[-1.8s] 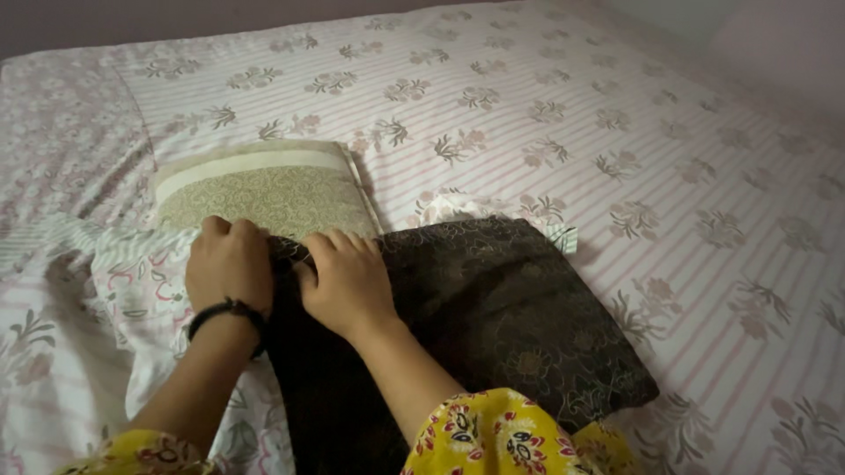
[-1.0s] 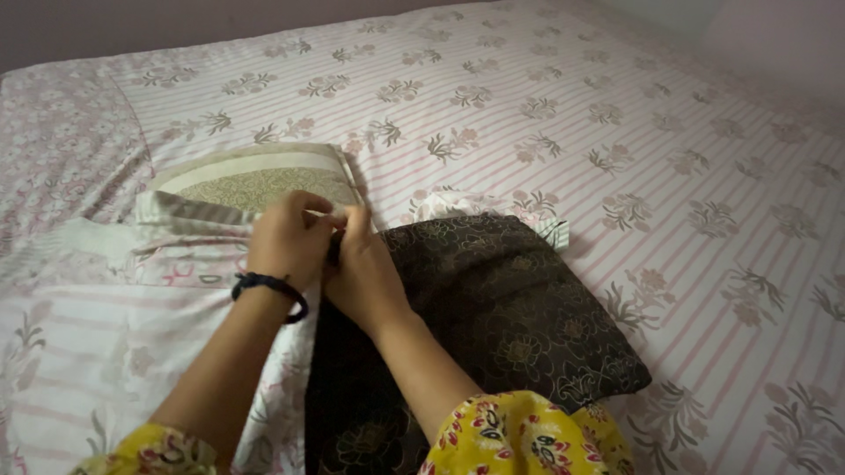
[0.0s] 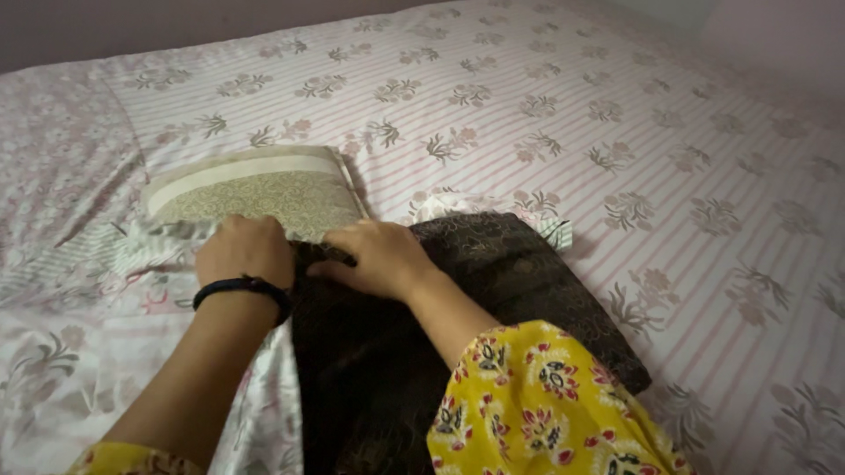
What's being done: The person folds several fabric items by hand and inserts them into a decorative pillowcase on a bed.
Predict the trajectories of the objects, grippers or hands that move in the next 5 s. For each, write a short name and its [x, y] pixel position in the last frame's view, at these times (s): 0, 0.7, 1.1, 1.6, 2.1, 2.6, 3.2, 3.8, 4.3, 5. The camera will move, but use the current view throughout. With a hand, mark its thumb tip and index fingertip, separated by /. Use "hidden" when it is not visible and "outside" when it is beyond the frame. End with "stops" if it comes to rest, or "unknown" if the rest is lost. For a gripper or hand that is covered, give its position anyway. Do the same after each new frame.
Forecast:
dark brown floral pillow: [429, 343] [469, 323] [469, 331] [459, 329] [455, 332] [438, 335] [418, 312] [419, 312] [411, 306] [402, 308]
white and pink floral pillowcase: [152, 343] [183, 333] [186, 341] [189, 340] [193, 341] [179, 358] [183, 312] [204, 295] [201, 301] [188, 309]
left hand: [273, 240]/[266, 245] [358, 223]/[354, 233] [343, 239]/[345, 237] [313, 288]/[301, 248] [325, 273]/[317, 252] [307, 271]/[300, 253] [283, 354]/[247, 299] [278, 351]/[245, 316] [232, 418]/[212, 390] [272, 404]/[269, 392]
right hand: [313, 273]/[330, 242] [351, 239]/[358, 237] [340, 253]/[345, 232] [317, 351]/[336, 272] [330, 340]/[328, 319] [313, 286]/[320, 297] [297, 282]/[311, 263] [297, 365]/[297, 323] [295, 416]/[290, 336] [282, 351]/[277, 305]

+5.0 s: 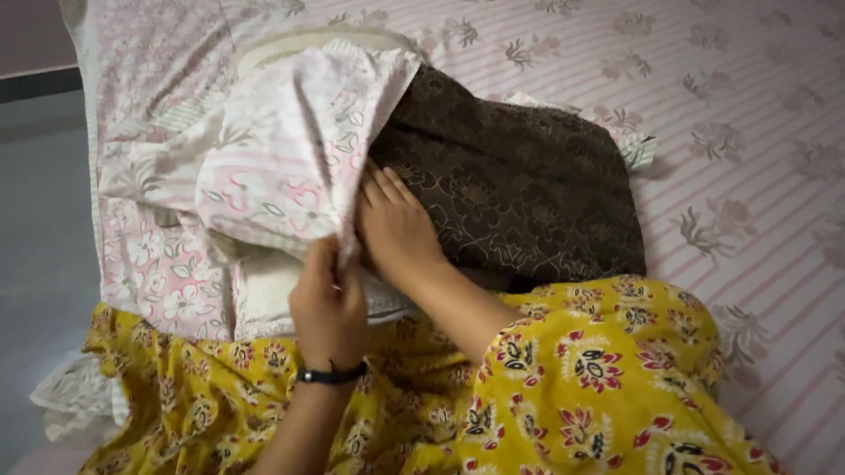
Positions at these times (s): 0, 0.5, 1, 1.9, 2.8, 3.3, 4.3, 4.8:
dark brown floral pillow: [475, 191] [482, 194] [509, 186] [528, 199] [544, 203] [501, 197] [486, 203] [545, 201]
white and pink floral pillowcase: [277, 152] [265, 163] [272, 155] [311, 156] [329, 152] [344, 129] [321, 137] [306, 150]
left hand: [349, 257]/[346, 246] [403, 259]/[388, 263] [394, 195]/[369, 167] [452, 199]/[445, 180] [440, 122]/[428, 81] [443, 122]/[434, 86] [430, 128]/[428, 89] [437, 88]/[423, 54]
right hand: [354, 216]/[352, 170] [365, 191]/[366, 181] [415, 190]/[410, 149] [438, 171]/[438, 137] [470, 162]/[456, 144] [441, 100]/[445, 72] [444, 101]/[465, 83] [444, 121]/[456, 89]

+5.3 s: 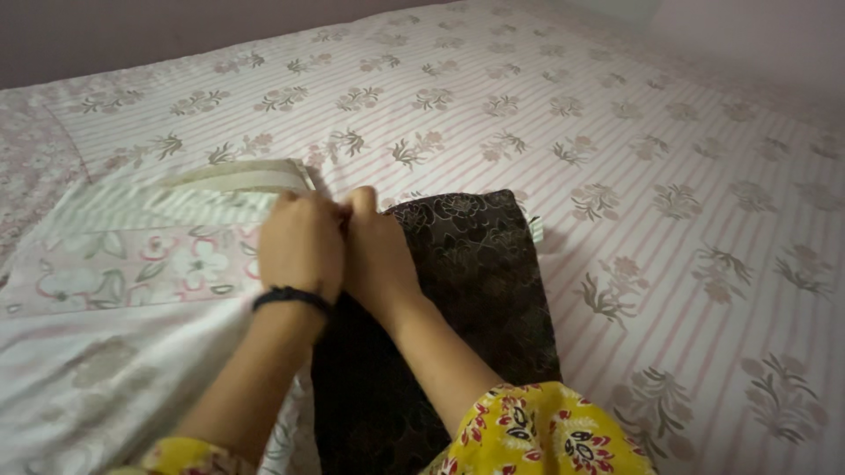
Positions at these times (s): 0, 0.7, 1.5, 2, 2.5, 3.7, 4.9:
dark brown floral pillow: [446, 310] [406, 336] [388, 333] [370, 332] [378, 322] [400, 281] [405, 282]
white and pink floral pillowcase: [152, 330] [150, 323] [121, 347] [112, 323] [143, 332] [182, 292] [175, 309]
left hand: [329, 215]/[331, 213] [332, 225]/[330, 234] [270, 181]/[270, 189] [289, 171]/[286, 159] [306, 285]/[281, 234] [294, 352]/[263, 304] [322, 381]/[324, 368]
right hand: [327, 232]/[349, 210] [380, 250]/[360, 206] [304, 206]/[316, 197] [301, 177]/[303, 176] [314, 229]/[329, 186] [286, 330]/[278, 290] [336, 331]/[325, 303]

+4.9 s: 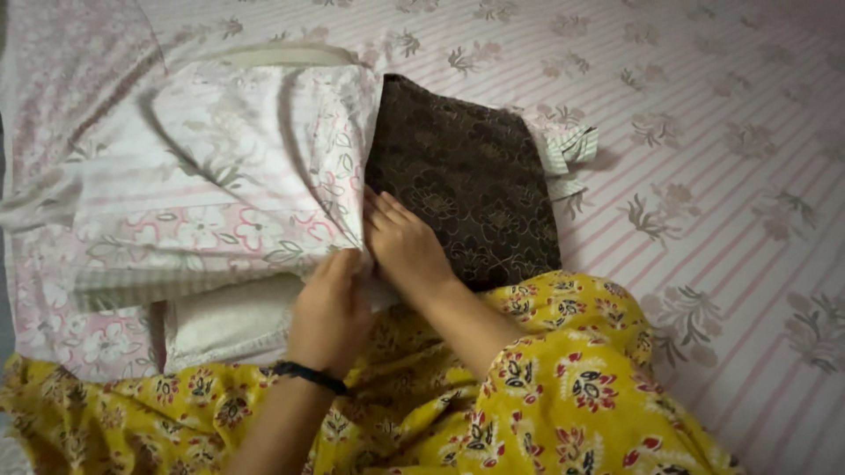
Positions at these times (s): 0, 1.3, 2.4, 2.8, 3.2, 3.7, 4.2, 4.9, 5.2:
dark brown floral pillow: [442, 191] [493, 180] [472, 186] [467, 189] [472, 178] [523, 152] [516, 160] [520, 183] [526, 189]
white and pink floral pillowcase: [211, 185] [267, 156] [325, 128] [319, 134] [328, 127] [352, 116] [375, 108] [357, 137] [375, 137]
left hand: [354, 276]/[357, 264] [389, 196]/[364, 152] [408, 86]/[375, 58] [393, 91]/[379, 94] [403, 72]/[392, 82] [435, 43]/[423, 61] [486, 77]/[478, 83] [470, 100]/[459, 88] [468, 141]/[456, 116]
right hand: [368, 233]/[358, 204] [411, 171]/[397, 139] [446, 117]/[469, 92] [442, 120]/[456, 104] [454, 100]/[459, 114] [459, 80]/[459, 87] [448, 105]/[458, 96] [450, 125]/[458, 101] [459, 135]/[456, 121]

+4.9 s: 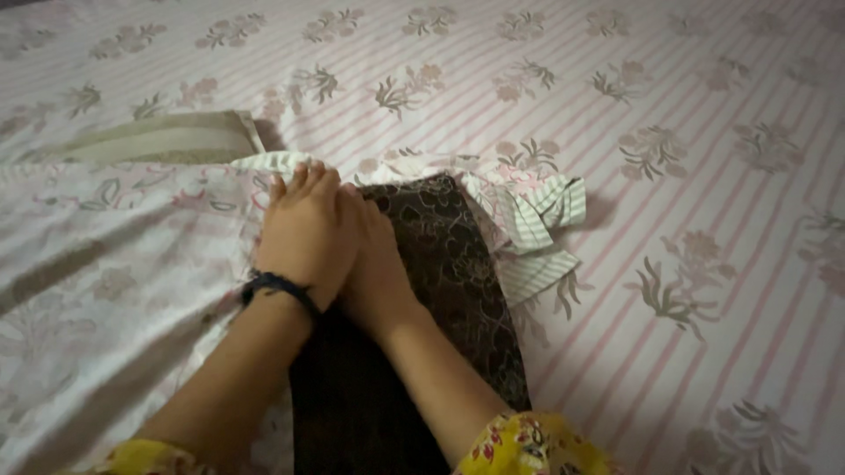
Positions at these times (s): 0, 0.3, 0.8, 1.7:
dark brown floral pillow: [442, 310] [452, 318] [419, 356] [218, 371]
white and pink floral pillowcase: [139, 303] [123, 328] outside outside
left hand: [344, 195]/[331, 174] [326, 280]/[305, 238] outside/[232, 380] outside
right hand: [315, 241]/[324, 200] [331, 254]/[326, 231] [302, 359]/[294, 301] outside

